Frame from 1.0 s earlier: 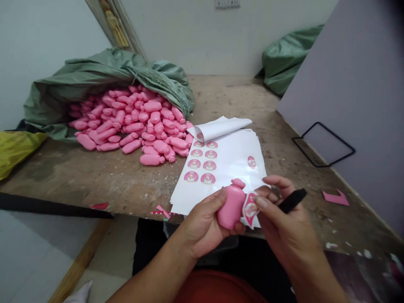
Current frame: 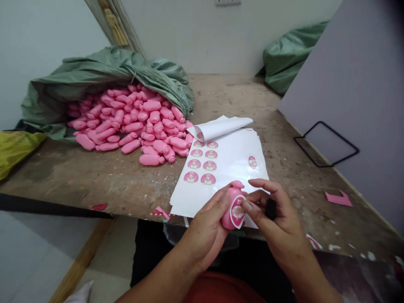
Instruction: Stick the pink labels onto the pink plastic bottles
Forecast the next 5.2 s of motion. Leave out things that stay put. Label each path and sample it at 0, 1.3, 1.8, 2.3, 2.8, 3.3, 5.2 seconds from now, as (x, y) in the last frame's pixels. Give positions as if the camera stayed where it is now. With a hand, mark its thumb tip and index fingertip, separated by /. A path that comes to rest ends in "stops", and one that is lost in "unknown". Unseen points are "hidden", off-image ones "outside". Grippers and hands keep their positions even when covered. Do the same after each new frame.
pink plastic bottle: (233, 207) (235, 206) (233, 208) (222, 256) hidden hidden hidden
black craft knife: (270, 208) (280, 201) (264, 199) (273, 186) (267, 173) (265, 173) hidden
left hand: (229, 191)/(241, 181) (252, 231)/(244, 189) (235, 200)/(243, 192) (217, 259)/(235, 253) (232, 252)/(239, 252) (253, 194)/(257, 184) (164, 142)/(163, 141)
right hand: (247, 202)/(250, 185) (259, 196)/(255, 189) (246, 197)/(244, 201) (271, 188)/(265, 183) (263, 173)/(258, 172) (261, 173)/(258, 173) unknown

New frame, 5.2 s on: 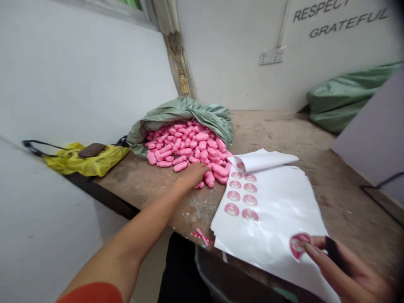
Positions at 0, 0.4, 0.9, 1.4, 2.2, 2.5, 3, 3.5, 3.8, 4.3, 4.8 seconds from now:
pink plastic bottle: (203, 171) (240, 218) (269, 255) (270, 253) (272, 255) (274, 269) (241, 283) hidden hidden hidden hidden
oval pink label: hidden (286, 253) (283, 265) (278, 260) (280, 262) (277, 272) hidden hidden hidden hidden hidden
black craft knife: hidden (314, 255) (309, 260) (303, 258) (307, 254) (311, 249) (326, 251) (284, 235) (286, 209) (274, 214) (279, 273)
white label sheet: (275, 215) (275, 215) (275, 215) (275, 215) (275, 215) (275, 215) (275, 215) (275, 215) (275, 215) (267, 208) (268, 204)
left hand: (210, 167)/(209, 166) (248, 205)/(243, 195) (259, 222)/(277, 225) (259, 222)/(273, 220) (289, 262)/(280, 225) (285, 275)/(282, 239) (245, 288)/(258, 277) outside (249, 238)/(259, 224) (242, 157)/(242, 160) (246, 162)/(246, 162)

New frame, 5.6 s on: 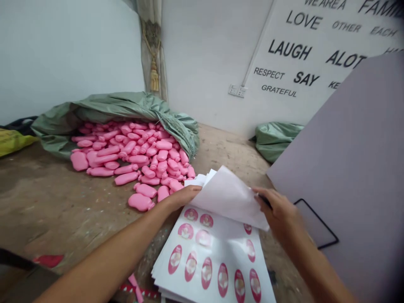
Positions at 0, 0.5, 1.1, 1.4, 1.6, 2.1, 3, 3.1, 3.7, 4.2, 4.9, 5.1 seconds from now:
pink plastic bottle: hidden hidden hidden hidden hidden hidden hidden hidden hidden (176, 186) (206, 250) (207, 250)
black craft knife: (264, 201) (259, 187) (255, 259) (251, 274) (252, 274) (262, 222) (243, 176) (244, 180) (245, 192) (234, 206) (255, 288) (249, 285)
white label sheet: (229, 199) (230, 195) (230, 226) (226, 232) (227, 233) (228, 200) (228, 191) (230, 192) (229, 183) (220, 188) (226, 193) (226, 193)
left hand: (208, 193)/(210, 198) (208, 199)/(209, 197) (206, 200)/(204, 203) (207, 203)/(205, 204) (207, 203)/(204, 203) (205, 193)/(200, 198) (205, 197)/(204, 196) (205, 199)/(206, 195) (205, 187)/(203, 186) (185, 184)/(183, 178) (209, 265)/(211, 245) (215, 267)/(208, 243)
right hand: (258, 200)/(250, 194) (250, 190)/(252, 193) (244, 261)/(249, 268) (240, 284)/(236, 272) (239, 284)/(235, 272) (252, 221)/(258, 227) (240, 177)/(238, 178) (240, 182)/(241, 186) (239, 190)/(237, 183) (230, 205)/(227, 197) (246, 281)/(239, 273) (241, 281)/(235, 270)

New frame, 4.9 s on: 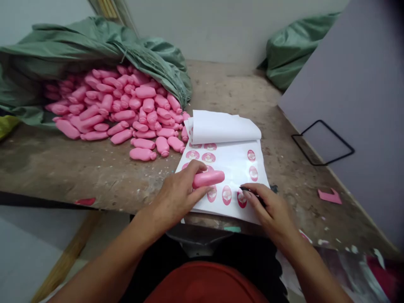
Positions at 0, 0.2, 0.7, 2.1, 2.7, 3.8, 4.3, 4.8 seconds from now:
pink plastic bottle: (208, 178) (207, 177) (207, 175) (210, 174) (211, 174) (217, 194) (218, 196) (216, 200)
oval pink label: (227, 195) (227, 195) (227, 195) (227, 195) (227, 195) (222, 201) (221, 200) (218, 202)
black craft knife: (255, 197) (250, 196) (245, 194) (246, 192) (239, 191) (247, 191) (246, 191) (251, 190)
left hand: (209, 187)/(210, 173) (212, 186)/(204, 170) (215, 172)/(210, 165) (221, 170)/(213, 162) (221, 170)/(214, 162) (207, 172)/(227, 172) (216, 180)/(227, 175) (227, 221)/(225, 180)
right hand: (247, 194)/(240, 190) (242, 194)/(237, 188) (239, 192)/(237, 190) (237, 189)/(237, 190) (232, 187)/(237, 190) (230, 187)/(229, 185) (229, 188)/(228, 186) (237, 185)/(234, 185)

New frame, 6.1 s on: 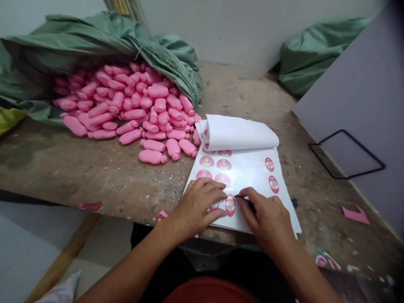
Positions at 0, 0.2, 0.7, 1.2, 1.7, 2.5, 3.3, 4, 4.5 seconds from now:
black craft knife: (247, 203) (246, 203) (248, 202) (247, 201) (251, 202) (249, 203) (247, 203) (259, 199) hidden
left hand: (228, 215)/(231, 201) (227, 214)/(231, 200) (227, 215)/(230, 200) (227, 215)/(227, 198) (227, 215)/(227, 197) (227, 215)/(227, 196) (227, 216)/(227, 196) (229, 217)/(228, 192) (148, 165)/(158, 155)
right hand: (242, 199)/(239, 199) (241, 199)/(239, 198) (239, 198)/(238, 197) (240, 198)/(240, 198) (241, 198)/(240, 195) (242, 200)/(241, 197) (239, 199)/(240, 200) (246, 196)/(254, 207) unknown

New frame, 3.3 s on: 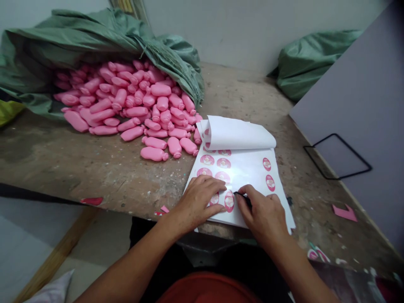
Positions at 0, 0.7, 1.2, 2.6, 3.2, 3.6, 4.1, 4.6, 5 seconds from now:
pink plastic bottle: (153, 154) (153, 154) (146, 155) (232, 220) (233, 220) (230, 221) (232, 222) (230, 221) (234, 222)
oval pink label: (229, 201) (235, 200) hidden (235, 225) (237, 225) (235, 228) (236, 228) (234, 226) (237, 226)
black craft knife: (246, 199) (258, 195) hidden (262, 213) (262, 213) (261, 215) (262, 215) (261, 215) (269, 214)
left hand: (227, 211)/(228, 192) (229, 212)/(228, 189) (151, 162)/(161, 152) (221, 201)/(237, 193) (224, 201)/(239, 194) (227, 202)/(238, 195) (227, 201)/(239, 195) (230, 205)/(238, 195) (249, 234)/(244, 200)
right hand: (239, 196)/(239, 196) (246, 192)/(253, 203) unknown

